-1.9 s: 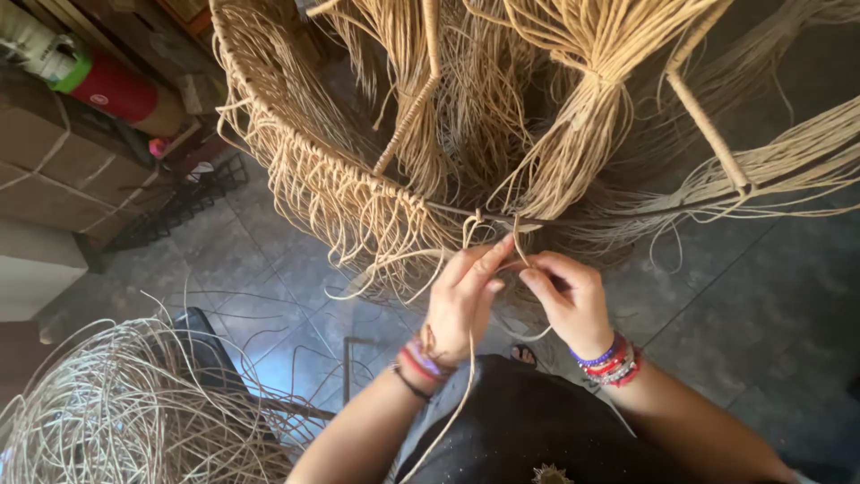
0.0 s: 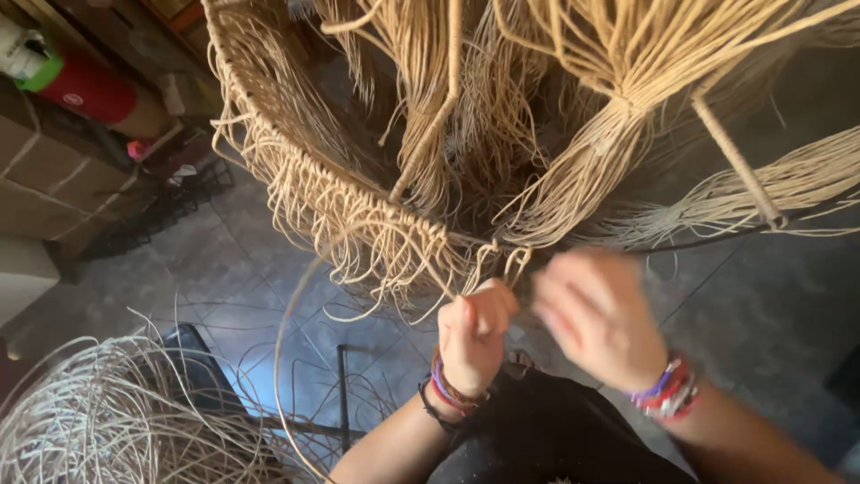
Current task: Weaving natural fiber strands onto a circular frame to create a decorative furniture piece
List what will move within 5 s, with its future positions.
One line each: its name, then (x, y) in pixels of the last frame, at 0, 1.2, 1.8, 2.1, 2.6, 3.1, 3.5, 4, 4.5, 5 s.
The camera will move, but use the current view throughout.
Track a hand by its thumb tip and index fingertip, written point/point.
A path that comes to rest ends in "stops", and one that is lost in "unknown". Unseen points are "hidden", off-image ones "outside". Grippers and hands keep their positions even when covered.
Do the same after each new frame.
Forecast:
left hand: (461, 302)/(483, 340) (386, 347)/(409, 328) outside outside outside outside outside outside outside outside
right hand: (539, 296)/(539, 294) (448, 341)/(414, 329) outside outside outside outside outside outside outside outside

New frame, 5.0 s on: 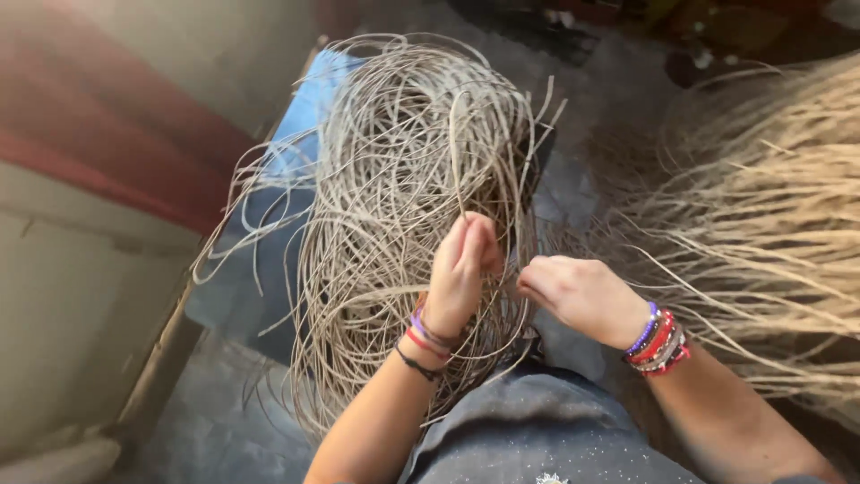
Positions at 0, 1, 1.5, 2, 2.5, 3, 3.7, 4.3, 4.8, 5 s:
tan fiber strand: (511, 280) (747, 380) outside outside outside outside outside outside outside outside
left hand: (482, 227)/(498, 243) (723, 363)/(741, 348) outside outside outside outside outside outside outside outside
right hand: (522, 291)/(536, 288) (745, 396)/(718, 406) outside outside outside outside outside outside outside outside

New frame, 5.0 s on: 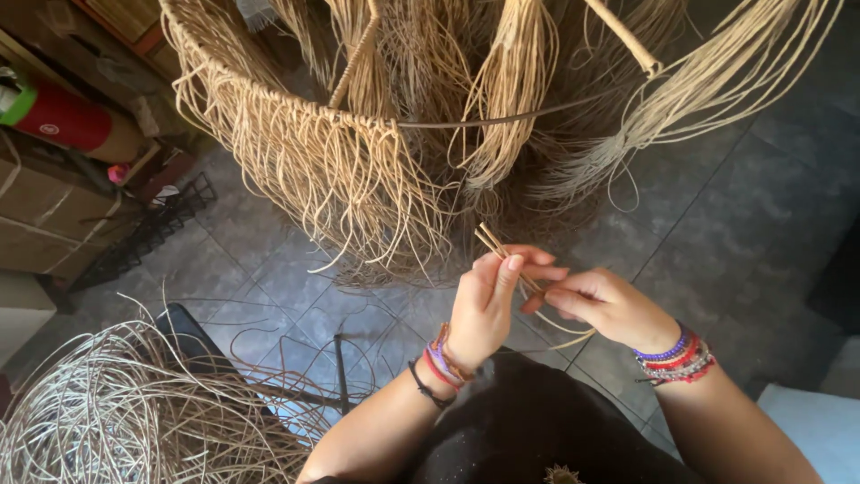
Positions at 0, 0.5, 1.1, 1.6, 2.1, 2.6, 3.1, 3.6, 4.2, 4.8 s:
tan fiber strand: (533, 289) (560, 280) (561, 281) (535, 272) (527, 257) (508, 259) (503, 233) (517, 193) (491, 172) (471, 118)
left hand: (524, 255)/(552, 260) (545, 289)/(535, 283) (550, 299)/(535, 293) (526, 281)/(502, 286) (483, 281)/(470, 273) (458, 284)/(453, 279) (462, 248)/(462, 245) (483, 201)/(480, 212) (458, 187)/(465, 187) (487, 168)/(466, 123)
right hand: (543, 292)/(550, 316) (564, 282)/(573, 294) (574, 286)/(580, 295) (564, 275)/(543, 256) (570, 263)/(557, 250) (558, 255)/(544, 241) (542, 233)/(523, 226) (565, 188)/(539, 187) (531, 161)/(529, 167) (488, 117)/(485, 115)

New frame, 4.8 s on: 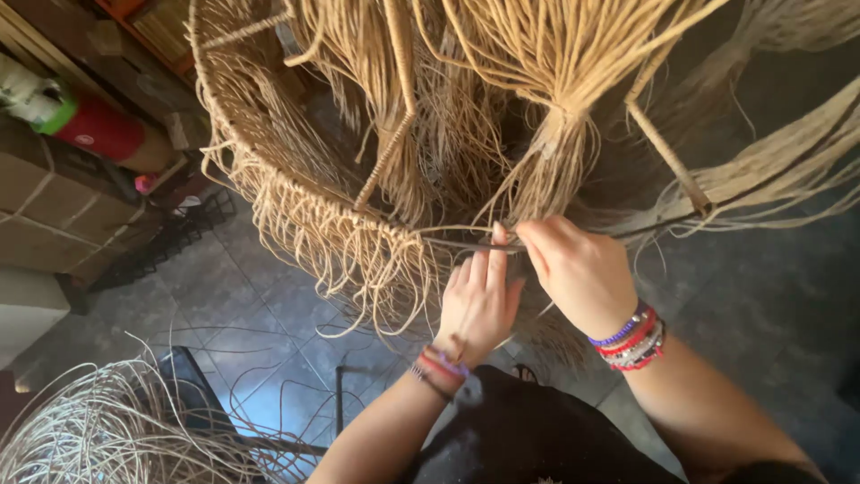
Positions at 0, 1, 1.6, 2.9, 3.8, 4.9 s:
tan fiber strand: (505, 231) (557, 261) (528, 276) (515, 268) (506, 265) (490, 265)
left hand: (517, 279)/(500, 235) (555, 244)/(542, 229) (529, 331)/(530, 331) (534, 319)/(526, 336) (523, 320)/(518, 322) (465, 298)/(487, 283)
right hand: (524, 238)/(521, 235) (577, 280)/(571, 273) (546, 297)/(544, 288) (531, 288)/(519, 274) (519, 288)/(508, 274) (496, 301)/(493, 290)

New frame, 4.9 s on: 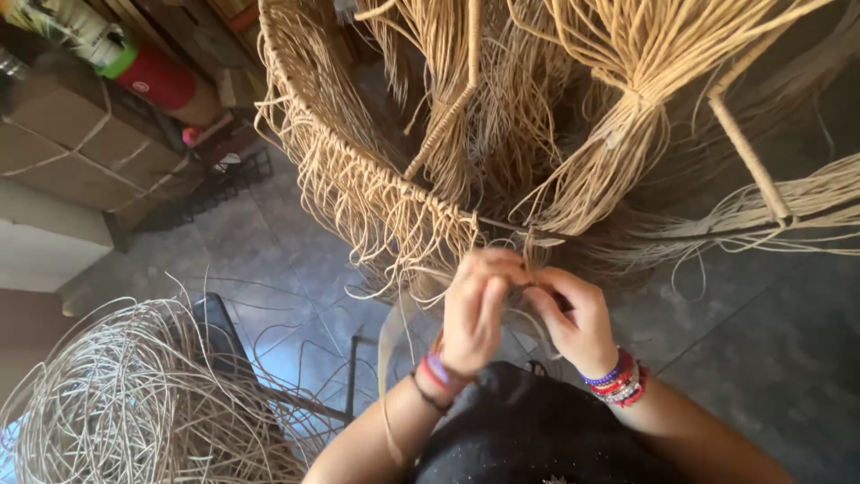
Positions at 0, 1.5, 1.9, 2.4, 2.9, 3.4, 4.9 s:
tan fiber strand: (528, 253) (505, 248) (462, 245) hidden hidden hidden hidden
left hand: (501, 281)/(524, 270) (477, 287)/(488, 320) (456, 294)/(459, 308) (420, 321)/(432, 336) (240, 478)/outside outside outside/(253, 481)
right hand: (528, 290)/(527, 278) (512, 305)/(504, 286) (541, 264)/(542, 258) (480, 315)/(464, 292) (306, 475)/(267, 479) outside (185, 481)/outside

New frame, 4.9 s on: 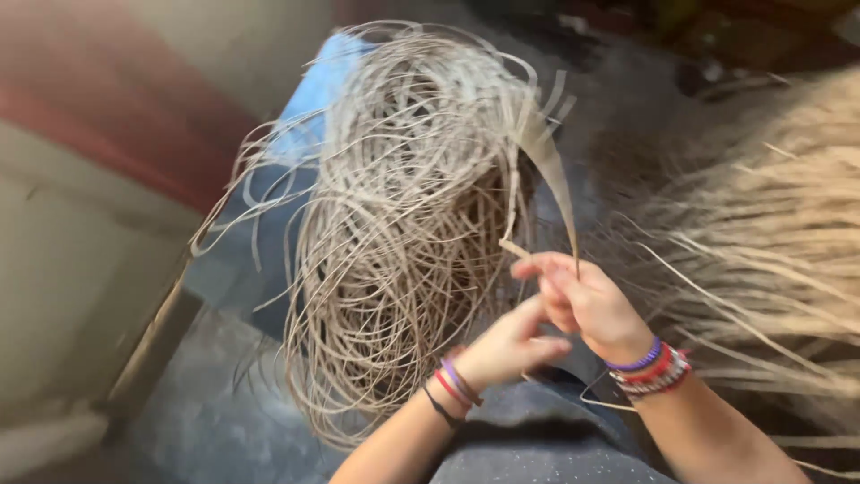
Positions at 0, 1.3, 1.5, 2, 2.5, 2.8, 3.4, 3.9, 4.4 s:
tan fiber strand: (558, 195) (577, 267) (564, 239) (572, 265) (548, 274) (524, 274) (534, 257) (512, 281) (519, 270)
left hand: (566, 324)/(560, 315) (630, 330)/(631, 349) (610, 346)/(606, 341) (543, 218)/(550, 232) (504, 213)/(515, 220) (471, 207)/(486, 206) (520, 251)/(530, 256) (471, 228)/(483, 228) (500, 253)/(511, 227)
right hand: (544, 262)/(521, 275) (627, 338)/(627, 287) (598, 279)/(583, 274) (654, 358)/(639, 359) (610, 327)/(596, 352) (617, 349)/(604, 368) (565, 312)/(550, 334) (555, 331)/(555, 347) (546, 308)/(538, 327)

